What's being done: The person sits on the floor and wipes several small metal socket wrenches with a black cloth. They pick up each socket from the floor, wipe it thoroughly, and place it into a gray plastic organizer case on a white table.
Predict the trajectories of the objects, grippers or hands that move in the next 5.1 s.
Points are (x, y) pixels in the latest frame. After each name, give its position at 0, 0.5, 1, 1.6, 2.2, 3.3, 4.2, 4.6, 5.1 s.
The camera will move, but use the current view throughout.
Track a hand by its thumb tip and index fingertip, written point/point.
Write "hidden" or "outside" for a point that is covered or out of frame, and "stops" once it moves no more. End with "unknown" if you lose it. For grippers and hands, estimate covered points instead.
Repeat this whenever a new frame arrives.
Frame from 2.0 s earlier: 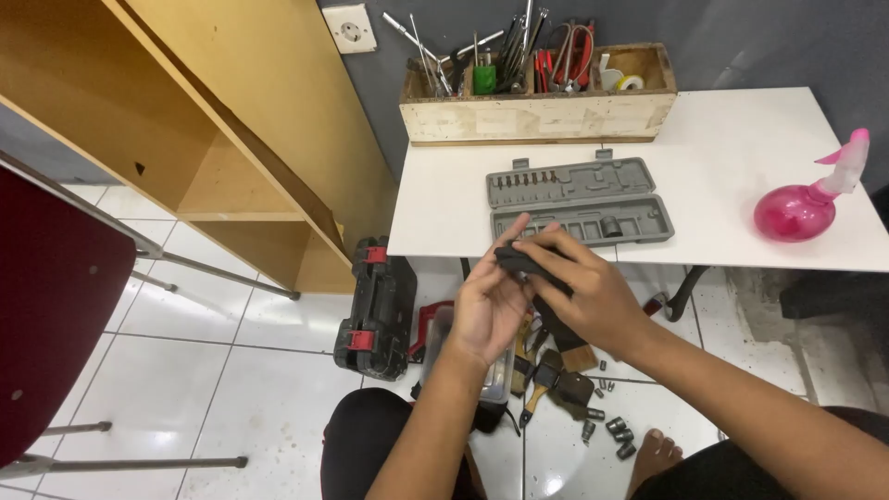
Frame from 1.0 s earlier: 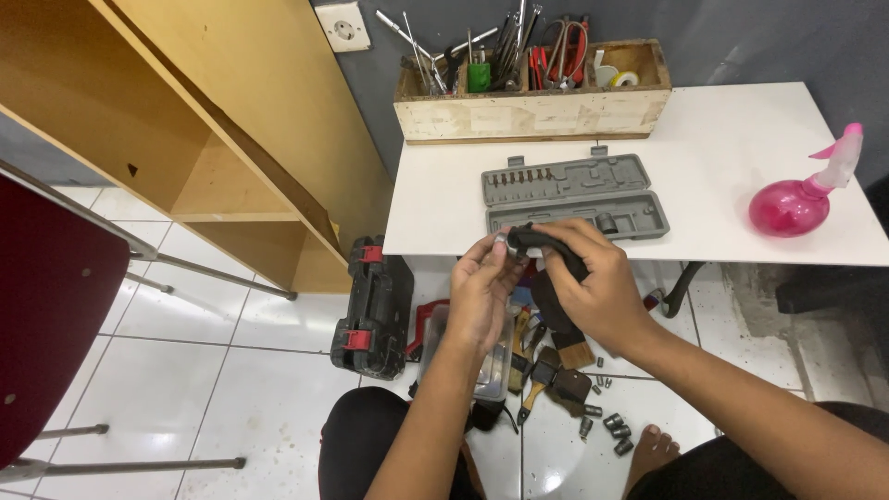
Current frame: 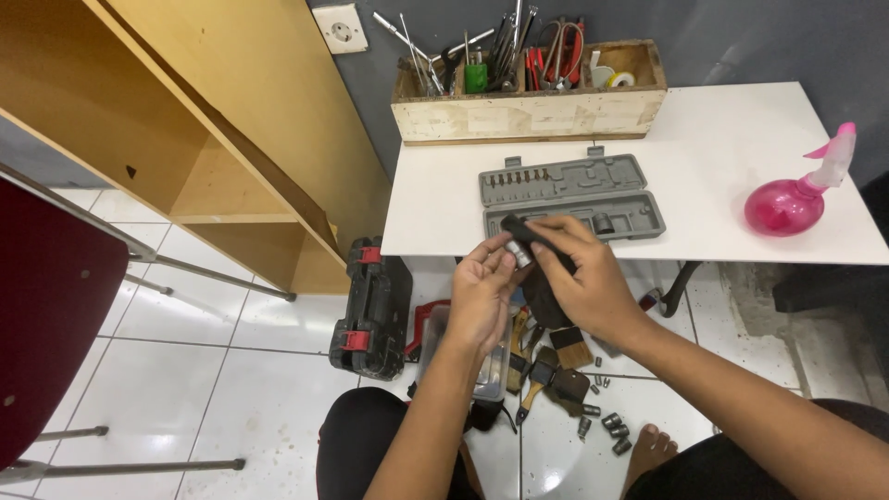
black cloth: (542, 272) (545, 286) (534, 255) (545, 271) (566, 259) (531, 261) (523, 266) (542, 275) (542, 277)
silver metal socket: (518, 254) (492, 244) hidden hidden (516, 253) hidden hidden (512, 262) (507, 259)
left hand: (514, 255)/(512, 234) (488, 247)/(488, 226) (520, 262)/(510, 230) (515, 258)/(515, 234) (511, 248)/(514, 221) (484, 238)/(509, 246) (475, 237)/(496, 237) (507, 251)/(514, 234) (505, 254)/(510, 231)
right hand: (537, 242)/(522, 225) (530, 259)/(510, 249) (532, 266)/(523, 254) (534, 259)/(517, 249) (561, 215)/(544, 214) (524, 272)/(507, 246) (517, 285)/(499, 261) (530, 259)/(515, 234) (532, 257)/(515, 235)

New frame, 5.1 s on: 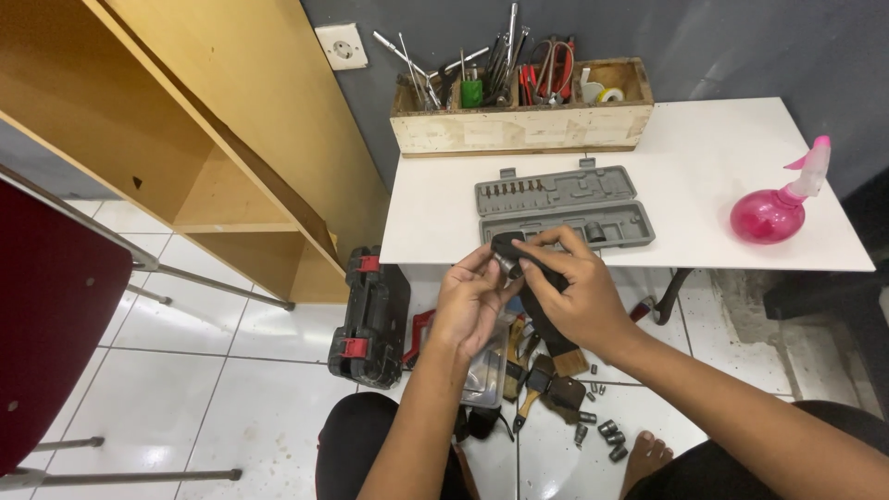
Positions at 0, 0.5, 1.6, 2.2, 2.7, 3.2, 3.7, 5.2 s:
black cloth: (535, 282) (551, 257) (483, 242) (486, 235) (468, 244) stops
silver metal socket: (501, 265) (505, 259) (506, 271) (512, 263) (534, 241) (566, 210) (577, 224) (583, 231)
left hand: (500, 260)/(505, 238) (494, 258)/(497, 237) (501, 264)/(480, 257) (499, 250)/(492, 259) (468, 248)/(462, 260) (471, 250)/(464, 261) (481, 254)/(473, 261) (478, 257)/(471, 262)
right hand: (525, 263)/(509, 242) (555, 226)/(553, 217) (515, 286)/(508, 264) (521, 273)/(515, 253) (539, 230)/(525, 230) (558, 219)/(557, 205) (569, 235)/(567, 219) (578, 242)/(574, 232)

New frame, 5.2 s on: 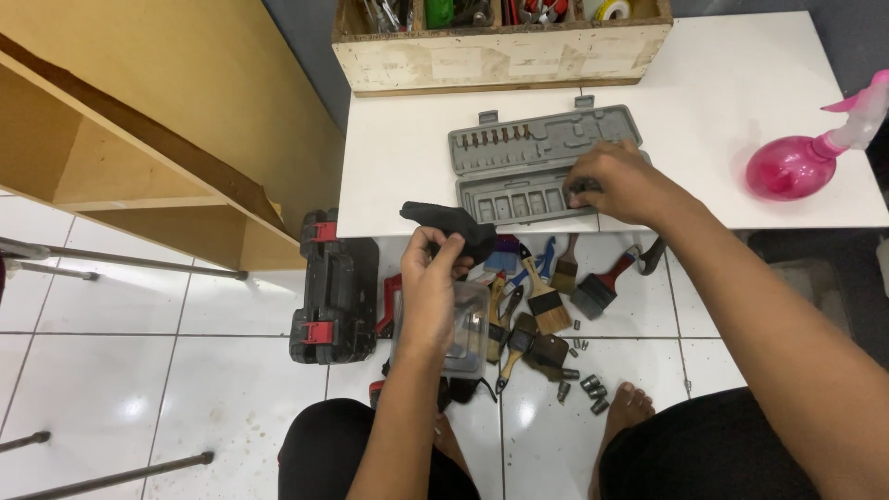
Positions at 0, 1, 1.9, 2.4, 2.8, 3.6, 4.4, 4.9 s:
black cloth: (453, 226) (457, 226) (457, 227) (457, 227) (459, 231) (518, 291) (521, 350) (521, 310)
silver metal socket: (589, 383) (589, 383) (589, 383) (589, 383) (589, 383) (589, 383) (555, 335) (529, 298)
left hand: (459, 238)/(450, 245) (459, 237)/(450, 245) (459, 236)/(449, 245) (458, 237)/(449, 244) (461, 241)/(451, 248) (531, 314)/(525, 290) (521, 360)/(520, 350) (528, 327)/(527, 316)
right hand: (573, 203)/(569, 190) (601, 199)/(587, 179) (600, 205)/(587, 179) (580, 197)/(577, 171) (577, 196)/(576, 182) (542, 320)/(533, 312) (573, 371)/(584, 367) (535, 302)/(525, 287)

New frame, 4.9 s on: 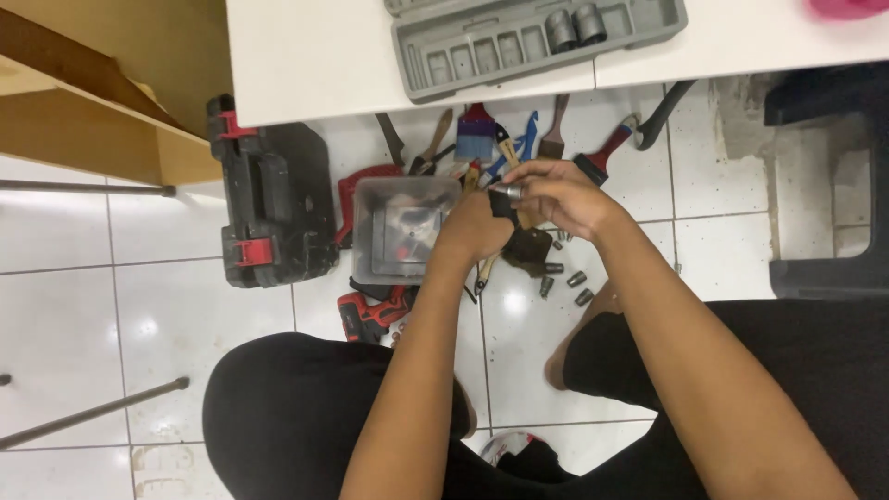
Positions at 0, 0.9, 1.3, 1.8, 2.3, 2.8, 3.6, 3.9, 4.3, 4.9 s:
black cloth: (500, 206) (492, 226) (525, 196) (517, 172) (498, 190) (439, 204) (444, 202) (446, 196) stops
large silver metal socket: (589, 24) (589, 24) (589, 24) (589, 24) (589, 24) (589, 24) outside outside outside outside
silver metal socket: (510, 190) (487, 256) (497, 251) (514, 243) (528, 243) (420, 222) (423, 214) (433, 204) stops
left hand: (509, 226)/(508, 212) (514, 195)/(532, 141) (496, 182)/(515, 146) (509, 202)/(478, 151) (512, 186)/(516, 162) (437, 168)/(450, 170) (436, 177)/(456, 180) (431, 160)/(445, 161) (437, 163)/(450, 163) (428, 164)/(442, 165)
right hand: (518, 194)/(504, 177) (510, 235)/(469, 169) (501, 251)/(550, 125) (521, 223)/(543, 195) (511, 217)/(537, 195) (618, 24)/outside outside outside outside outside

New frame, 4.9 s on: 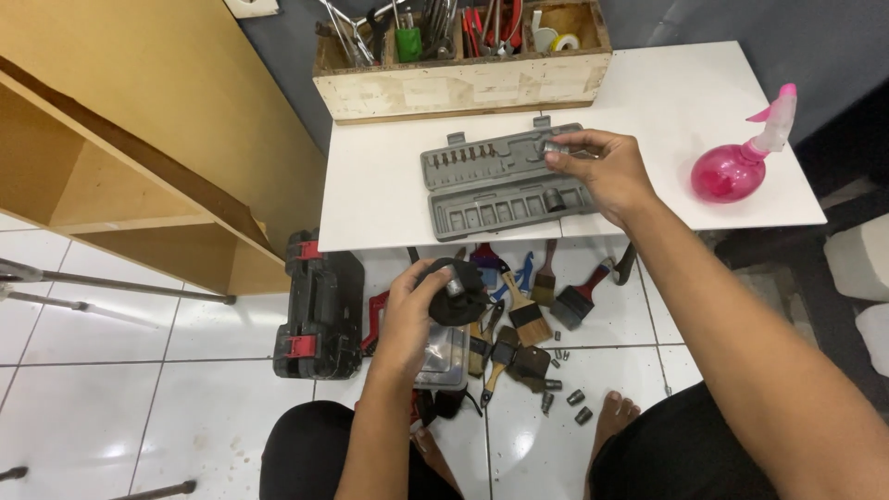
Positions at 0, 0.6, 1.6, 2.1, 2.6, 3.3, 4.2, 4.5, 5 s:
large silver metal socket: (556, 150) (539, 199) (553, 196) (497, 216) (495, 260) (502, 262) (608, 157) (584, 183) (571, 192)
left hand: (447, 271)/(455, 274) (453, 268)/(465, 270) (450, 267)/(462, 272) (453, 266)/(464, 273) (443, 262)/(448, 257) (442, 263)/(445, 253) (444, 267)/(452, 266) stops
right hand: (545, 158)/(554, 137) (540, 204)/(528, 199) (566, 212)/(545, 187) (500, 222)/(490, 186) (502, 254)/(510, 248) (508, 258)/(516, 247) (611, 168)/(602, 147) (589, 190)/(575, 172) (584, 195)/(571, 179)

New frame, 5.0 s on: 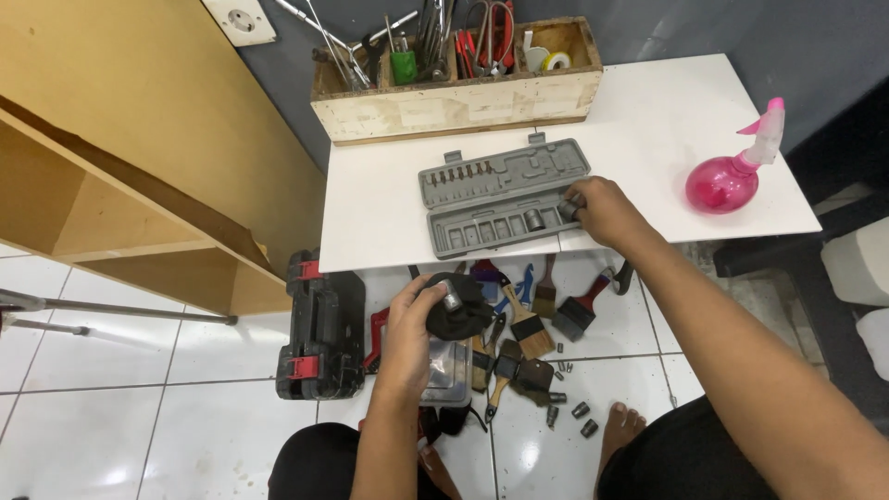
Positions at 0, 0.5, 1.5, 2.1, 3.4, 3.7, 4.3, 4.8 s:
black cloth: (457, 307) (456, 307) (455, 308) (469, 296) (481, 318) (491, 280) (479, 293) (477, 295)
silver metal socket: (450, 297) (450, 298) (450, 298) (470, 290) (440, 274) (445, 281) (430, 268) (432, 276)
left hand: (446, 285)/(455, 285) (446, 285)/(455, 287) (447, 288)/(455, 288) (474, 288)/(480, 282) (438, 283)/(457, 271) (438, 288)/(455, 280) (434, 277)/(444, 248) (426, 275)/(432, 263)
right hand: (582, 209)/(569, 194) (566, 217)/(573, 205) (570, 214)/(571, 202) (485, 317)/(483, 291) (470, 321)/(455, 286) (491, 265)/(494, 249) (483, 282)/(483, 259) (469, 299)/(462, 283)

